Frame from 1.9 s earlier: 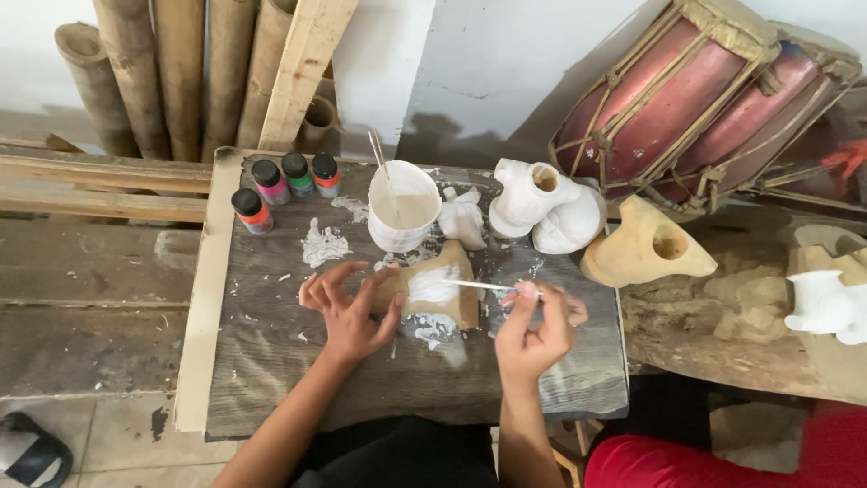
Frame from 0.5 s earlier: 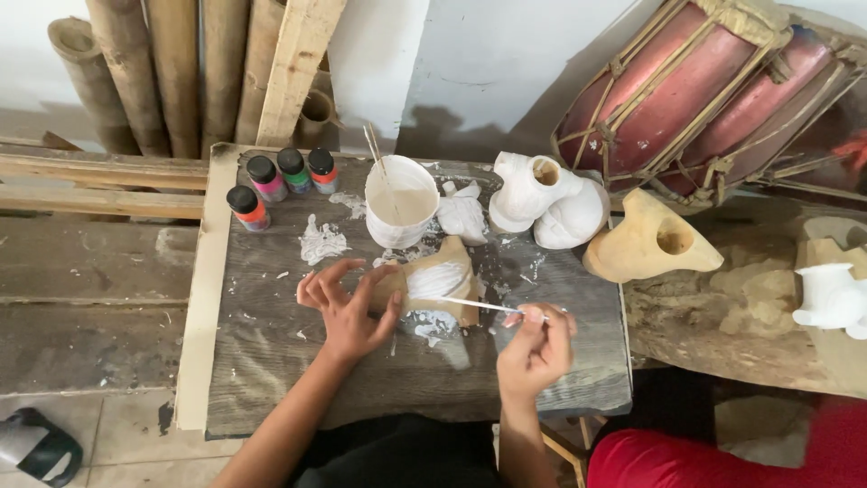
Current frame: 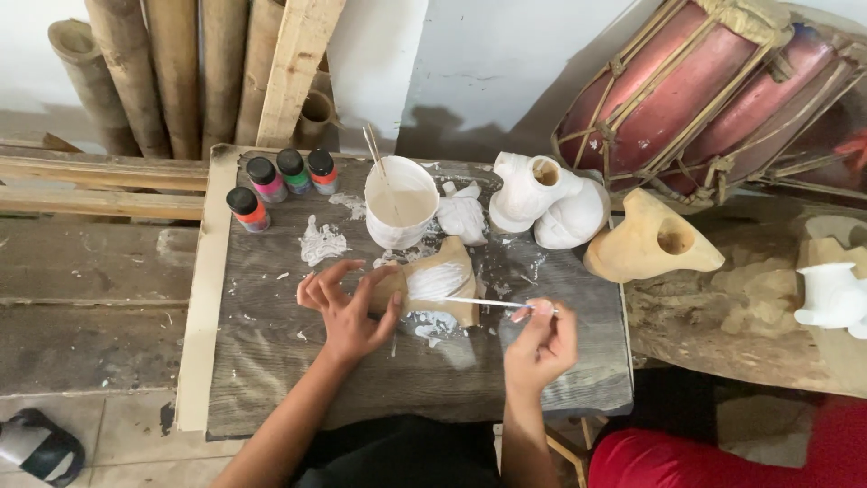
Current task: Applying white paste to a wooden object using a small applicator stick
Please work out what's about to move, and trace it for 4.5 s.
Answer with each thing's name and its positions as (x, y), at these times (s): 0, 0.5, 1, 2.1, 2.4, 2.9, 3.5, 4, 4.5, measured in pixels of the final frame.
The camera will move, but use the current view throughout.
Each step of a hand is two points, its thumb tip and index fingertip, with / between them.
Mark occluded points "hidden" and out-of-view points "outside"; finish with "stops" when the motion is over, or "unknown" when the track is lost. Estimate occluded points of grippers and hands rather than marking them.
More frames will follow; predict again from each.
thin white applicator stick: (499, 304) (493, 291) (489, 287) (518, 280) (509, 290) (510, 296) (530, 290) (519, 286) (497, 274)
right hand: (549, 304)/(529, 309) (549, 286)/(530, 293) (540, 282)/(523, 287) (574, 277)/(555, 281) (568, 287)/(550, 293) (564, 289)/(543, 296) (588, 289)/(570, 293) (579, 282)/(560, 287) (552, 263)/(535, 272)

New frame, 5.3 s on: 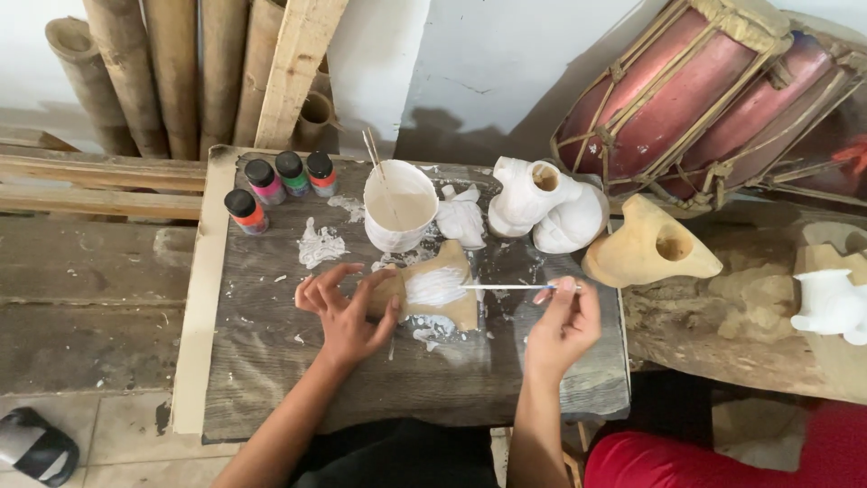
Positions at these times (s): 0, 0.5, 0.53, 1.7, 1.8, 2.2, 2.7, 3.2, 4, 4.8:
thin white applicator stick: (515, 287) (486, 276) (488, 275) (422, 183) (417, 191) (437, 195) (498, 242) (487, 267) (469, 270) (467, 254)
right hand: (572, 280)/(553, 285) (536, 265)/(517, 272) (541, 266)/(523, 273) (425, 182)/(425, 180) (419, 191)/(417, 189) (445, 182)/(437, 181) (571, 230)/(553, 232) (542, 255)/(527, 258) (496, 260)/(485, 272) (479, 229)/(479, 247)

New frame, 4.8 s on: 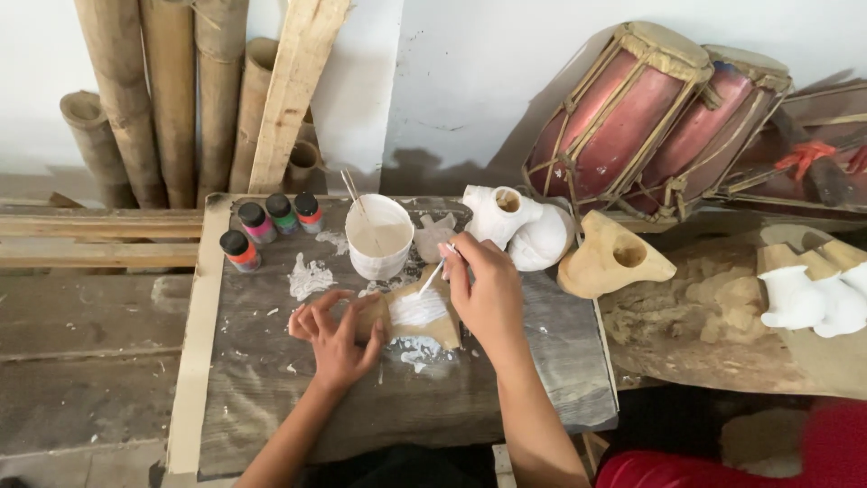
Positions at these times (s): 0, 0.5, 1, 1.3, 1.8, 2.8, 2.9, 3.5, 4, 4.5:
thin white applicator stick: (435, 272) (435, 275) (434, 278) (434, 276) (435, 279) (448, 285) (448, 287) (423, 287) (436, 283) (432, 278)
right hand: (443, 249)/(445, 265) (448, 247)/(452, 271) (444, 250)/(452, 276) (442, 251)/(452, 279) (444, 256)/(445, 274) (478, 268)/(468, 280) (474, 270)/(464, 283) (439, 266)/(432, 281) (465, 262)/(453, 280) (458, 258)/(448, 276)

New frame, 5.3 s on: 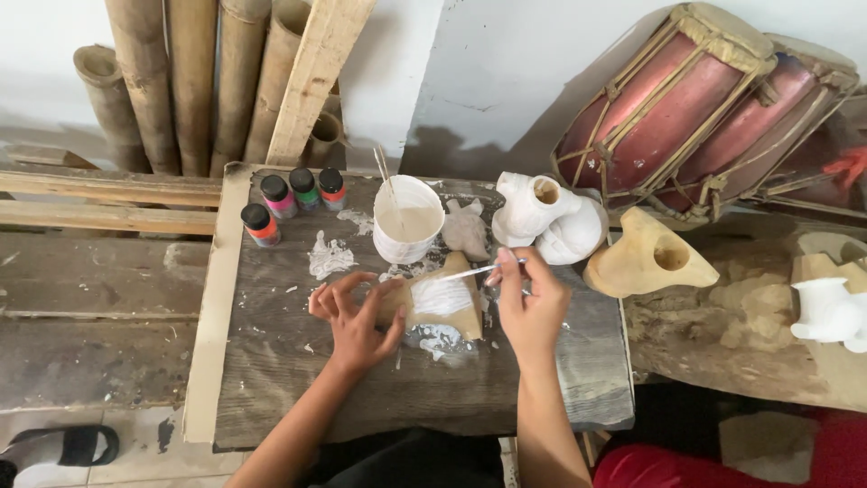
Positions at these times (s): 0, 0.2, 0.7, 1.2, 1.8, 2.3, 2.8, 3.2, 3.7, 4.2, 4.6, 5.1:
thin white applicator stick: (477, 271) (495, 266) (494, 277) (514, 279) (513, 293) (465, 307) (510, 294) (454, 300) (491, 290) (452, 302) (507, 301) (454, 317)
right hand: (506, 248)/(493, 268) (531, 248)/(515, 266) (530, 261)/(512, 275) (557, 268)/(539, 280) (551, 293)/(534, 300) (491, 309)/(477, 317) (547, 298)/(528, 304) (472, 299)/(461, 311) (516, 292)/(501, 307) (473, 303)/(463, 312) (533, 308)/(521, 310) (482, 326)/(464, 335)

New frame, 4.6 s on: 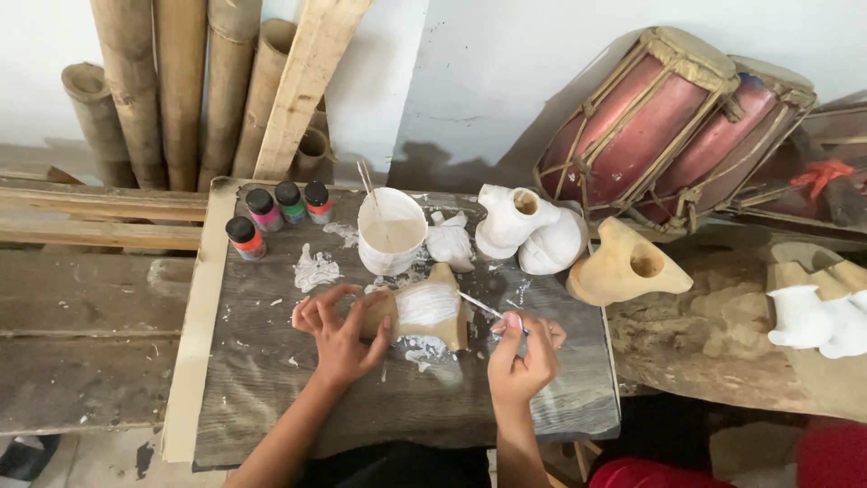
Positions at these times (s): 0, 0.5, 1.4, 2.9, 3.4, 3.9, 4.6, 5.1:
thin white applicator stick: (489, 309) (437, 325) (426, 338) (476, 335) (439, 345) (485, 337) (482, 336) (451, 350)
right hand: (514, 316)/(503, 318) (464, 333)/(448, 343) (448, 355)/(438, 352) (498, 354)/(486, 351) (461, 365)/(451, 362) (514, 352)/(501, 349) (518, 345)/(504, 344) (478, 369)/(468, 363)

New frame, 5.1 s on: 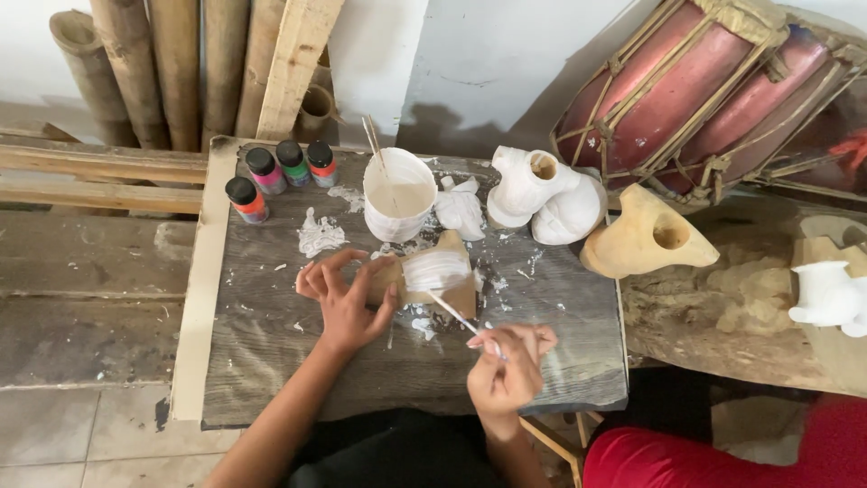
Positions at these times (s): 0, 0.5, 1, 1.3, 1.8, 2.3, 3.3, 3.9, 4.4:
thin white applicator stick: (461, 320) (508, 308) (456, 313) (445, 317) (452, 309) (496, 311) (435, 189) (410, 196) (422, 187)
right hand: (488, 341)/(477, 334) (546, 323)/(531, 320) (488, 324)/(471, 324) (479, 328)/(464, 329) (485, 316)/(467, 320) (534, 323)/(515, 324) (448, 183)/(443, 183) (412, 199)/(420, 200) (447, 166)/(437, 174)

